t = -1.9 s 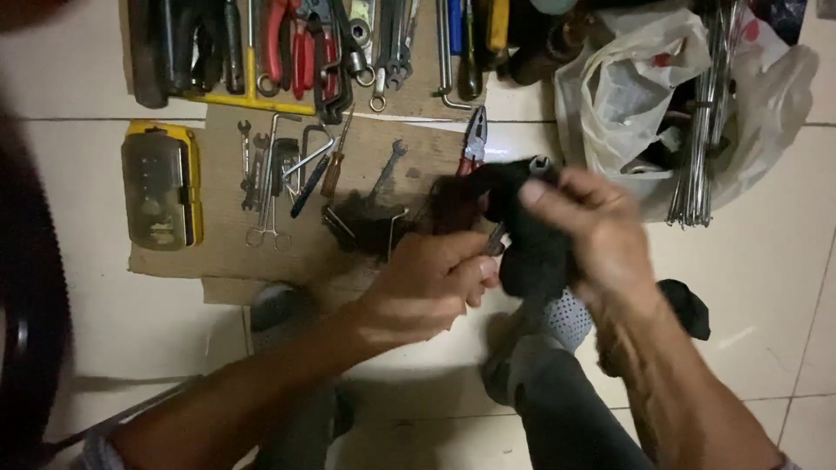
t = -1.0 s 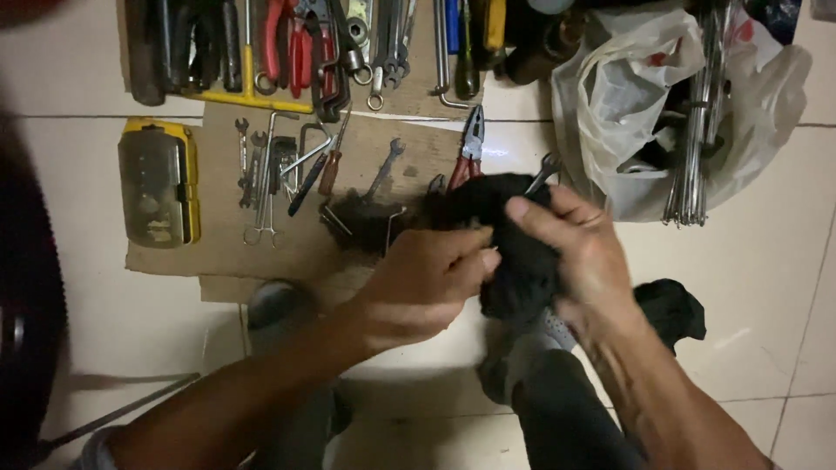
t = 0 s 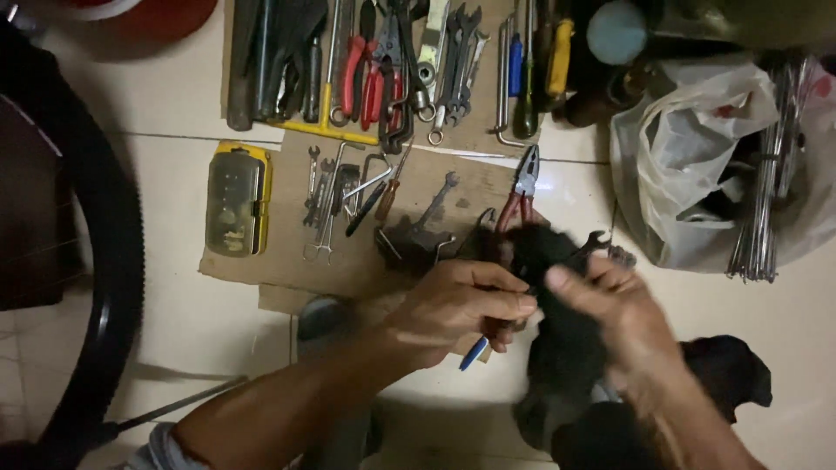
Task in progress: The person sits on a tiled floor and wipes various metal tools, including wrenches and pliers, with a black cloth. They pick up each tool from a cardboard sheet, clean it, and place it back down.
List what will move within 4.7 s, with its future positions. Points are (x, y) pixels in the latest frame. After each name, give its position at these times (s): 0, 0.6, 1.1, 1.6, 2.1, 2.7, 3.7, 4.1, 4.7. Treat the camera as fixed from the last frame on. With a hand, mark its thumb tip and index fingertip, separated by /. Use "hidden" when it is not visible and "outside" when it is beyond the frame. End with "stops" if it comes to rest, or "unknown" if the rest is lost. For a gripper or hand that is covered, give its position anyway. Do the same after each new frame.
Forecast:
black cloth: (562, 320) (611, 286) (573, 300) (560, 319) (581, 278) (563, 316) (543, 303) (606, 287) (605, 361)
dark open-end wrench: (564, 272) (532, 257) (509, 287) (500, 287) (533, 320) (490, 283) (530, 260) (525, 256) (491, 99)
left hand: (534, 305)/(531, 310) (504, 284)/(504, 285) (488, 289)/(488, 295) (484, 285)/(477, 294) (517, 346)/(527, 345) (476, 277)/(489, 275) (503, 301)/(507, 325) (522, 283)/(512, 299) (494, 119)/(486, 120)
right hand: (553, 273)/(584, 260) (620, 253)/(604, 244) (570, 300)/(585, 300) (556, 314)/(558, 326) (588, 298)/(587, 272) (562, 306)/(555, 310) (512, 278)/(510, 266) (613, 244)/(602, 241) (622, 332)/(608, 342)

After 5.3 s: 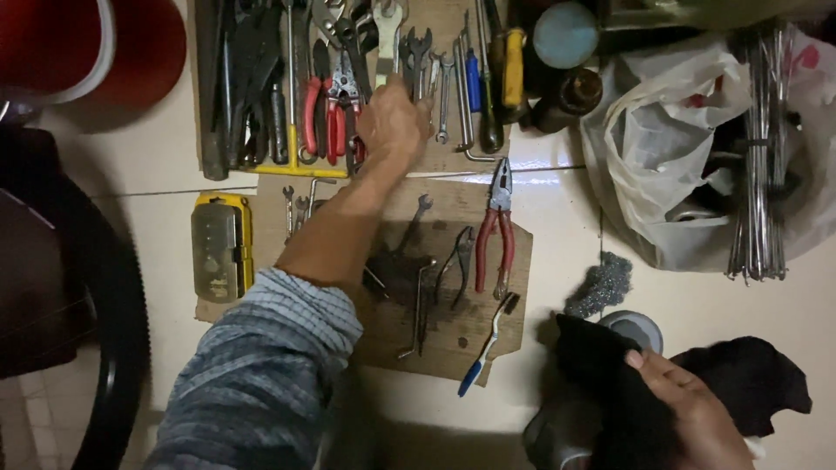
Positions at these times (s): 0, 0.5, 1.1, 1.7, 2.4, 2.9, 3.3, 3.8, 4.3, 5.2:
black cloth: (611, 385) (609, 381) (596, 379) (593, 380) (592, 380) (590, 379) (590, 379) (592, 382) (594, 398) (582, 387)
left hand: (424, 106)/(412, 98) (442, 117)/(427, 129) (431, 113)/(432, 119) (433, 119)/(415, 106) (427, 121)/(421, 118) (447, 106)/(433, 121) (460, 106)/(439, 109) (453, 113)/(441, 124) (433, 110)/(439, 126) (430, 117)/(431, 128)
right hand: (635, 360)/(615, 347) (635, 366)/(621, 345) (622, 357)/(605, 346) (619, 358)/(601, 352) (616, 357)/(601, 355) (619, 361)/(605, 349) (616, 358)/(602, 348) (620, 361)/(604, 347) (619, 361)/(610, 366) (605, 355)/(599, 361)

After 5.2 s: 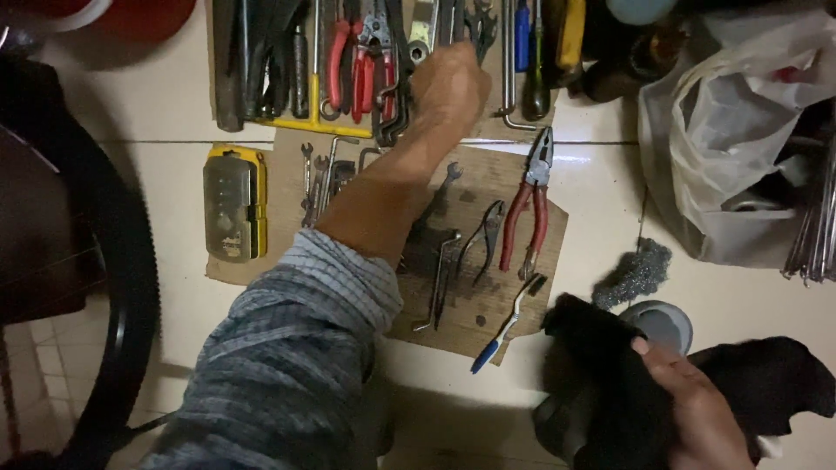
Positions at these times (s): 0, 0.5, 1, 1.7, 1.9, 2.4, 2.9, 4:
small silver wrench: hidden (478, 55) (478, 55) (485, 63) (487, 66) (492, 73) (493, 53) (488, 71)
left hand: (472, 72)/(470, 85) (481, 66)/(471, 62) (470, 54)/(460, 56) (471, 70)/(481, 73) (492, 65)/(487, 68) (491, 89)/(494, 74) (495, 72)/(490, 55) (459, 109)/(462, 64)

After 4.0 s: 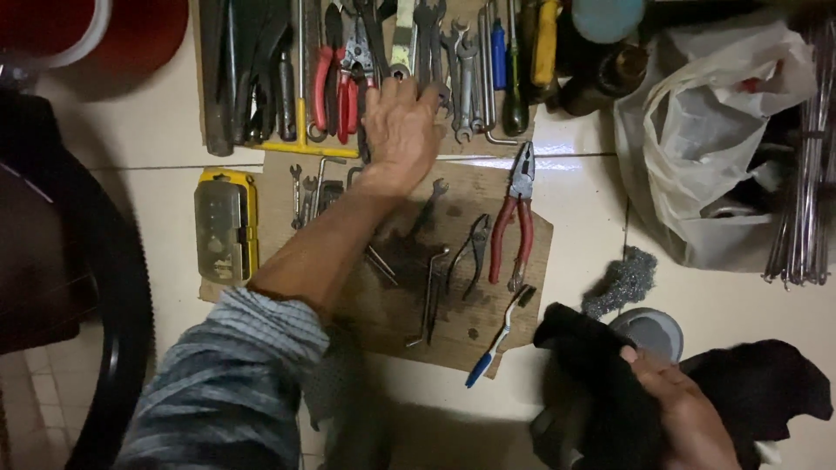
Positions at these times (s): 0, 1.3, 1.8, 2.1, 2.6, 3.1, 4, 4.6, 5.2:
black cloth: (605, 379) (605, 383) (605, 385) (593, 377) (595, 337) (504, 328) (485, 363) (513, 354) (559, 344)
dark open-end wrench: (427, 209) (427, 209) (427, 209) (423, 211) (412, 209) (420, 254) (442, 373) (462, 347) (491, 307)
left hand: (438, 129)/(438, 86) (445, 124)/(433, 69) (432, 177)/(417, 190) (414, 233)/(400, 235) (422, 221)/(408, 237) (481, 335)/(483, 325) (417, 380)/(431, 376) (432, 344)/(427, 362) (460, 342)/(471, 334)
right hand: (627, 348)/(614, 361) (629, 351)/(619, 357) (634, 350)/(616, 356) (631, 422)/(611, 367) (639, 279)/(601, 282) (488, 312)/(501, 312) (478, 393)/(472, 366) (502, 375)/(513, 367) (575, 309)/(559, 324)

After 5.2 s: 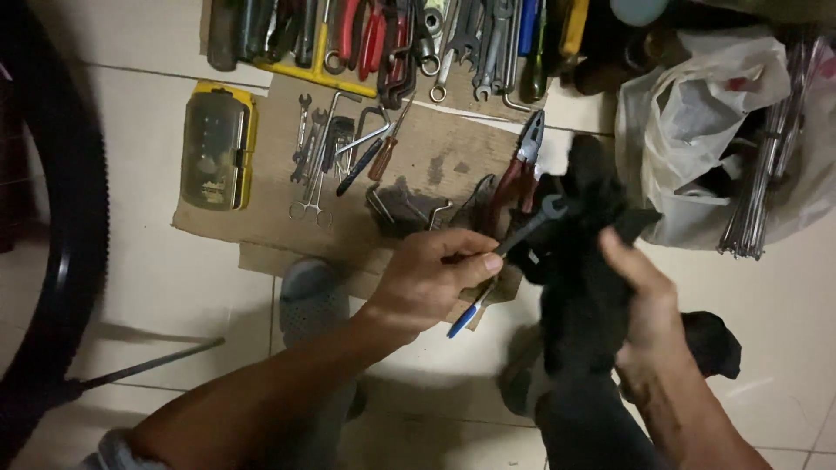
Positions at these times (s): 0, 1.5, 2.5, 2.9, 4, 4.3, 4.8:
black cloth: (584, 268) (561, 252) (568, 224) (573, 251) (581, 272) (567, 280) (571, 278)
dark open-end wrench: (522, 234) (526, 254) (536, 271) (522, 251) (534, 266) (535, 270) (536, 276)
left hand: (497, 260)/(500, 259) (517, 270)/(528, 278) (525, 273)/(537, 293) (499, 246)/(502, 270) (524, 272)/(531, 292) (525, 288)/(509, 291) (520, 290)/(515, 302)
right hand: (604, 235)/(584, 251) (615, 209)/(572, 232) (583, 236)/(579, 248) (569, 252)/(579, 252) (570, 234)/(585, 252) (558, 244)/(571, 257) (578, 224)/(599, 252)

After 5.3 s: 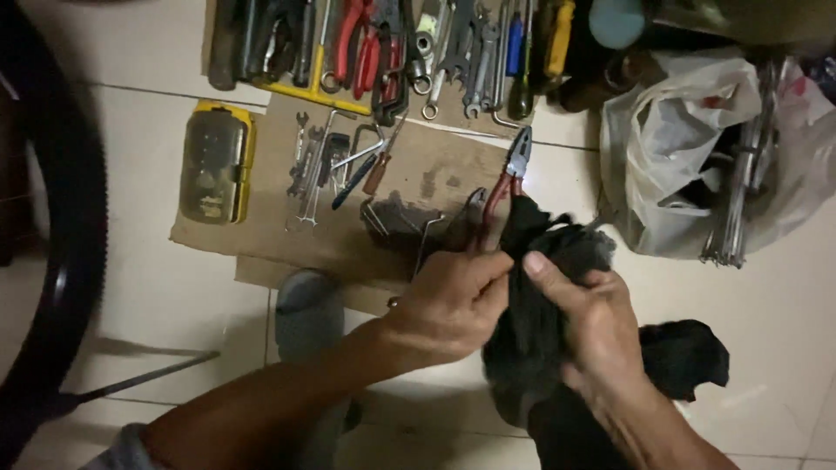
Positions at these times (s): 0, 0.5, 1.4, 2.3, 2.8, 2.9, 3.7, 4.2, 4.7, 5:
black cloth: (536, 298) (539, 299) (536, 289) (530, 303) (539, 297) (535, 291) (549, 287) (585, 265) (540, 286) (546, 321)
dark open-end wrench: (543, 264) (565, 238) (557, 244) (551, 245) (535, 260) (532, 263) (506, 288) (502, 261) (494, 307) (495, 316)
left hand: (505, 281)/(486, 301) (514, 276)/(503, 299) (495, 272)/(489, 296) (473, 303)/(488, 302) (508, 298)/(502, 317) (511, 293)/(495, 320) (472, 301)/(473, 315) (499, 286)/(498, 287) (493, 318)/(482, 320) (485, 326)/(474, 329)
right hand: (536, 248)/(555, 287) (529, 244)/(543, 271) (530, 282)/(536, 270) (528, 256)/(568, 291) (550, 257)/(558, 280) (543, 262)/(549, 281) (554, 294)/(555, 296) (621, 240)/(605, 230) (531, 306)/(565, 307) (542, 321)/(546, 294)

